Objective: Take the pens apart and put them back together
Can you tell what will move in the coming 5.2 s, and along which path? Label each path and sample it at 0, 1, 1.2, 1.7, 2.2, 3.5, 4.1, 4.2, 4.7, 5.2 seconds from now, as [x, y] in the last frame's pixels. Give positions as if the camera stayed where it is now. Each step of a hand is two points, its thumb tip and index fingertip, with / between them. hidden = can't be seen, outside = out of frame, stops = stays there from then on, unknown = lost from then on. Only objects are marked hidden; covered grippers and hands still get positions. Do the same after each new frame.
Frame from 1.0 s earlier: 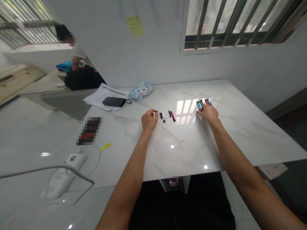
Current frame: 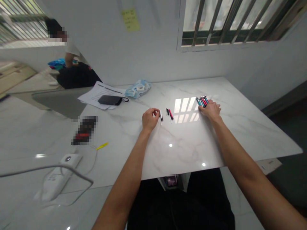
bunch of pens: [202, 102] [160, 101] [158, 101] [159, 101] [163, 100] stops
blue pen barrel: hidden hidden hidden hidden [164, 112] [171, 115] [161, 113] [161, 113] [172, 113] [172, 117]
black pen grip: hidden hidden hidden hidden hidden [175, 111] [164, 105] [162, 104] [176, 109] [175, 109]
left hand: [157, 113]/[159, 112] [154, 114]/[156, 113] [154, 114]/[156, 113] [155, 114]/[156, 113] [163, 112]/[164, 109] [174, 114]/[176, 117] [164, 109]/[166, 113] [163, 110]/[165, 112] [175, 116]/[171, 114] [177, 117]/[173, 116]
right hand: [201, 107]/[209, 102] [167, 99]/[164, 99] [163, 101]/[160, 99] [165, 100]/[163, 100] [167, 108]/[168, 108] [176, 108]/[177, 106] [176, 105]/[175, 103] [176, 107]/[174, 105] [172, 113]/[179, 114] [172, 111]/[177, 112]

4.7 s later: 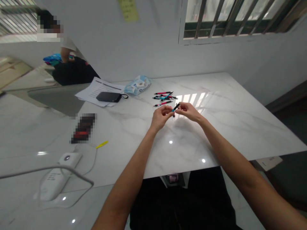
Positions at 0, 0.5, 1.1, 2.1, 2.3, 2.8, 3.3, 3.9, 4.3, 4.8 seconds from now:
black pen grip: [177, 105] [178, 106] [178, 106] [177, 105] [178, 105] [175, 105] [175, 101] [184, 90] [182, 106] [183, 108]
left hand: [177, 113]/[173, 110] [179, 114]/[175, 113] [179, 113]/[175, 112] [178, 113]/[175, 111] [178, 113]/[175, 111] [177, 111]/[175, 111] [175, 111]/[174, 109] [173, 110]/[171, 108] stops
right hand: [174, 110]/[181, 111] [174, 107]/[179, 109] [174, 109]/[173, 102] [174, 110]/[173, 102] [175, 109]/[173, 99] [170, 110]/[170, 101] [171, 105]/[170, 98] [182, 94]/[182, 89] [181, 108]/[180, 105] [178, 104]/[174, 101]

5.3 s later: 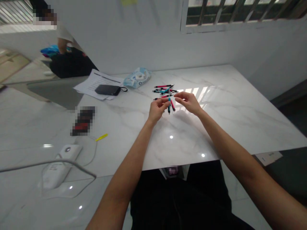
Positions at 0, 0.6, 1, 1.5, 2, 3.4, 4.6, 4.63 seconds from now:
blue pen barrel: [169, 105] [172, 106] [172, 107] [169, 106] [160, 103] [159, 103] [162, 104] [162, 104]
thin pen refill: [169, 93] [173, 97] [174, 97] [186, 88] [173, 105] [186, 106] hidden hidden
right hand: [174, 98]/[174, 97] [172, 101]/[171, 100] [173, 100]/[171, 101] [183, 87]/[179, 86] [169, 105]/[168, 105] [186, 103]/[184, 101] [171, 107]/[170, 104] [171, 107]/[170, 104]

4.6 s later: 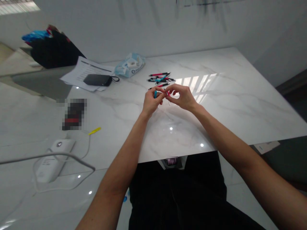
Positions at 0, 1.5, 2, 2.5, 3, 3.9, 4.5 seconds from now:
left hand: [169, 92]/[163, 93] [170, 93]/[164, 94] [170, 93]/[165, 95] [170, 93]/[165, 95] [167, 91]/[163, 89] [160, 85]/[161, 85] [157, 83]/[155, 83]
right hand: [166, 97]/[165, 93] [166, 96]/[165, 93] [165, 95]/[167, 93] [165, 95]/[166, 92] [175, 90]/[174, 85] [178, 93]/[175, 94] [167, 92]/[168, 92]

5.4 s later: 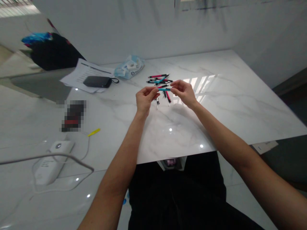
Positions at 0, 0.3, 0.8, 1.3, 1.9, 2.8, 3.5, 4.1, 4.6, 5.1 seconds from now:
blue pen barrel: [164, 90] [171, 92] [171, 92] [170, 92] [170, 92] [170, 91] [170, 90] [171, 89] [173, 79] [175, 76]
left hand: [160, 87]/[156, 90] [171, 98]/[166, 96] [171, 99]/[167, 97] [171, 98]/[166, 96] [170, 98]/[166, 96] [169, 97]/[165, 95] [168, 96]/[164, 94] [168, 95]/[164, 92] [166, 94]/[162, 93] [165, 93]/[161, 93]
right hand: [169, 89]/[170, 86] [174, 83]/[173, 81] [173, 83]/[172, 83] [174, 83]/[173, 83] [174, 83]/[173, 83] [174, 83]/[174, 83] [174, 83]/[175, 83] [175, 80]/[176, 81] [179, 77]/[181, 81] [178, 77]/[180, 77]

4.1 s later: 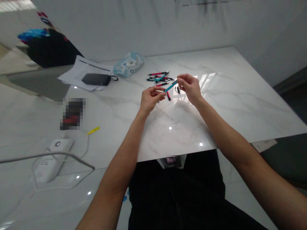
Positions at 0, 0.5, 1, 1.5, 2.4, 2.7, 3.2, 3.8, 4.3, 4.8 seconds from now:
blue pen barrel: [171, 86] [173, 77] [175, 73] [186, 84] [182, 87] [182, 87] [179, 88] stops
red pen with black grip: [159, 85] [159, 85] [159, 85] [159, 85] [159, 85] [159, 85] [159, 80] [157, 68] [174, 97] [171, 98]
left hand: [168, 93]/[164, 90] [166, 92]/[162, 91] [165, 91]/[161, 91] [163, 95]/[163, 95] [173, 92]/[175, 92] [167, 90]/[169, 86] [158, 83]/[157, 82] [154, 76]/[155, 74] [173, 99]/[172, 99] [173, 100]/[171, 99]
right hand: [175, 77]/[176, 79] [179, 74]/[181, 78] [178, 74]/[181, 74] [189, 87]/[188, 86] [182, 93]/[183, 94] [181, 93]/[181, 94] [179, 93]/[179, 94] [180, 84]/[185, 92] [175, 86]/[184, 98] [171, 89]/[182, 99]

